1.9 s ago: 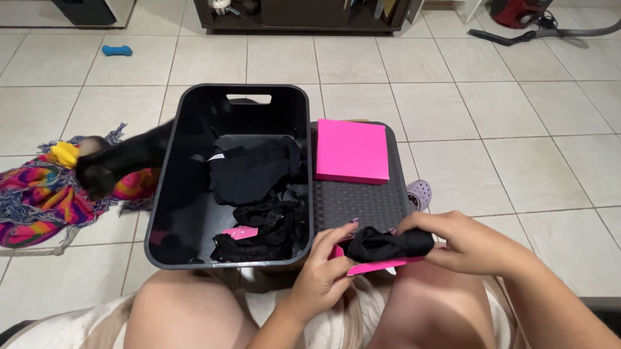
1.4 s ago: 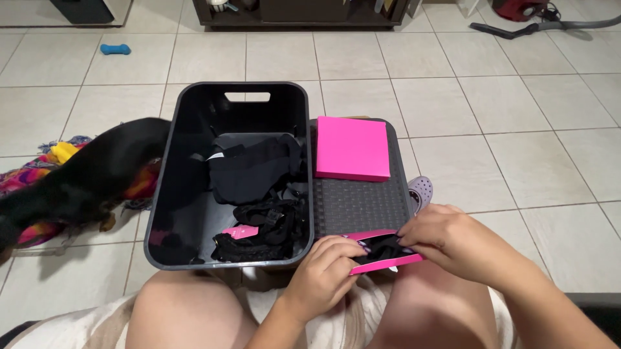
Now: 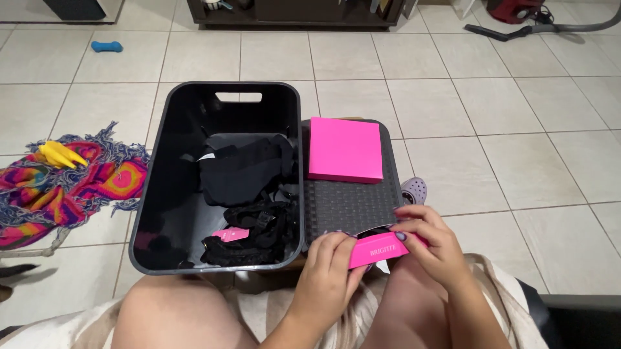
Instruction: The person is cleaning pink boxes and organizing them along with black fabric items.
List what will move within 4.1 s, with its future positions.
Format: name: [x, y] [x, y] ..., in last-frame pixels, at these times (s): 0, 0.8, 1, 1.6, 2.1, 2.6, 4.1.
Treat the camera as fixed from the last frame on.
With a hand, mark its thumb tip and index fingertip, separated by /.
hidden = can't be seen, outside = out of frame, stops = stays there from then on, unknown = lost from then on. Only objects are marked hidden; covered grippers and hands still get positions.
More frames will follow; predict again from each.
small pink Brigitte box: [380, 249] [380, 246] [383, 247] [379, 253] [383, 239] [403, 239] [392, 249]
left hand: [366, 262]/[355, 239] [355, 263]/[344, 239] [357, 263]/[347, 234] [368, 268]/[362, 240] [353, 261]/[352, 233] [330, 250]/[330, 221] [318, 238]/[357, 236]
right hand: [405, 234]/[393, 229] [406, 228]/[412, 224] [406, 229]/[413, 223] [412, 245]/[397, 226] [419, 260]/[449, 209] [476, 264]/[455, 229] [440, 272]/[434, 243]

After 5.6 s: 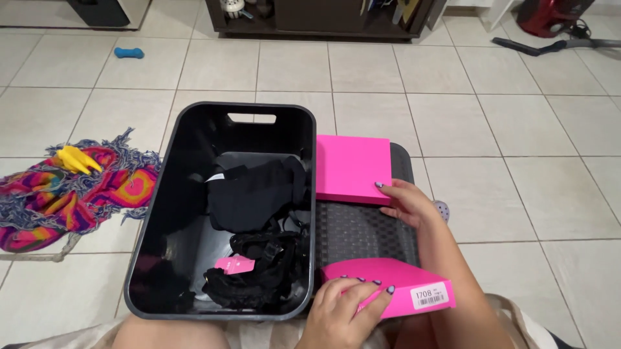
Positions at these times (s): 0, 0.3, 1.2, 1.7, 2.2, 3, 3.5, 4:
small pink Brigitte box: [393, 290] [396, 289] [400, 288] [399, 293] [399, 299] [396, 268] [393, 259] [415, 312]
small pink Brigitte box: [353, 169] [365, 158] [395, 159] [382, 235] [387, 260] [396, 244] [390, 229] [407, 267]
left hand: [375, 301]/[388, 292] [379, 292]/[387, 290] [380, 304]/[367, 274] [382, 309]/[366, 281] [381, 315]/[332, 252] [376, 285]/[340, 226] [368, 281]/[332, 221] [365, 283]/[354, 257]
right hand: [379, 185]/[379, 184] [395, 184]/[403, 161] [422, 219]/[405, 198] [416, 211]/[397, 212] [384, 223]/[376, 234] [404, 283]/[432, 225] [403, 281]/[405, 272] [471, 294]/[450, 265]

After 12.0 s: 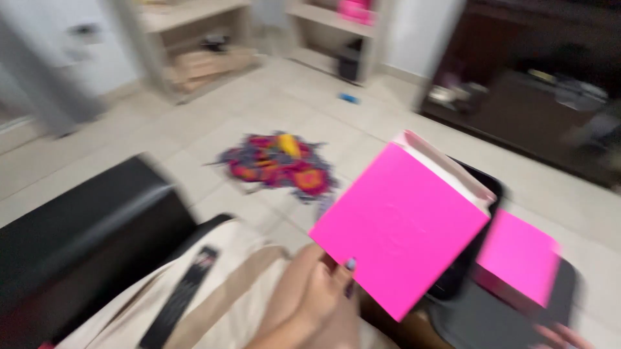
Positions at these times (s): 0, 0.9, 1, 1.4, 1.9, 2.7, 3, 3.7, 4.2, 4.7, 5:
larger pink brigitte box with embossed logo: [403, 227] [481, 337] [470, 332] [476, 331] [482, 333] [486, 332] [490, 342] [509, 340] [496, 307] outside [481, 333]
orange cloth: hidden outside outside outside [483, 313] outside outside outside [491, 346] [500, 303] [540, 317]
left hand: [351, 264]/[349, 278] [446, 326]/[451, 321] [441, 324]/[442, 315] [445, 321]/[436, 296] [440, 325]/[437, 299] [441, 310]/[436, 288] [445, 310]/[450, 300] [451, 328]/[447, 301] [456, 323]/[459, 304] outside/[460, 323] [456, 335]/[452, 317]
right hand: outside/[554, 335] outside outside outside [461, 335]/[465, 304] outside outside outside outside [470, 315]/[468, 312] [509, 340]/[504, 313]

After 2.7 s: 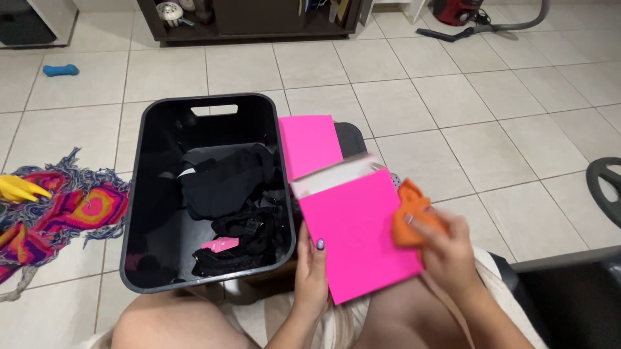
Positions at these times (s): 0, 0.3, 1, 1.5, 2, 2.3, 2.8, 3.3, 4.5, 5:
larger pink brigitte box with embossed logo: [359, 233] [366, 238] [375, 228] [355, 210] [374, 238] [357, 235] [347, 225] [373, 248] [385, 227] [362, 230]
orange cloth: [415, 219] [413, 218] [438, 234] [366, 269] [352, 232] [384, 210] [415, 237] [439, 210] [439, 255] [388, 254]
left hand: [320, 247]/[307, 223] [322, 244]/[323, 225] [335, 253]/[321, 227] [335, 252]/[330, 227] [356, 266]/[339, 238] [341, 255]/[332, 237] [326, 246]/[324, 233] [320, 242]/[329, 223] [359, 260]/[332, 223] [374, 284]/[365, 246]
right hand: [419, 237]/[408, 224] [420, 232]/[409, 210] [413, 257]/[438, 210] [360, 297]/[351, 276] [339, 248]/[337, 242] [375, 231]/[362, 215] [397, 263]/[385, 250] [449, 217]/[435, 188] [408, 273]/[439, 232] [373, 282]/[373, 256]

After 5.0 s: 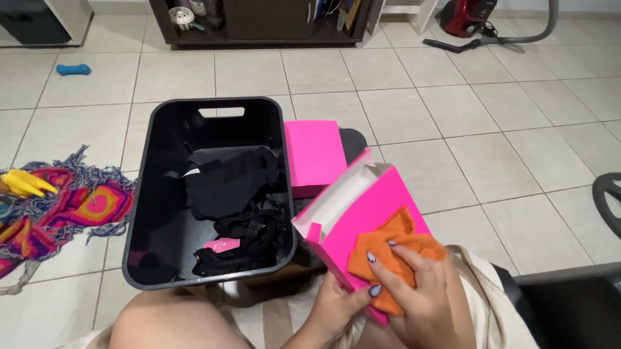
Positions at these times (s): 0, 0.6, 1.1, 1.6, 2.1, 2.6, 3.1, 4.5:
larger pink brigitte box with embossed logo: [366, 236] [370, 247] [379, 251] [373, 248] [395, 256] [420, 287] [436, 284] [442, 313]
orange cloth: [392, 260] [445, 256] hidden hidden hidden hidden hidden hidden
left hand: [376, 290]/[368, 252] [337, 265]/[347, 243] [328, 246]/[356, 244] [328, 242]/[353, 246] [354, 283]/[334, 234] [361, 310]/[373, 279] [384, 310]/[362, 268] [386, 328]/[388, 285]
right hand: [375, 288]/[376, 262] [447, 269]/[437, 239] [600, 252]/[606, 265] [555, 245]/[584, 224] [438, 271]/[449, 224] [459, 309]/[465, 254] [488, 291]/[502, 262] [510, 342]/[481, 300]

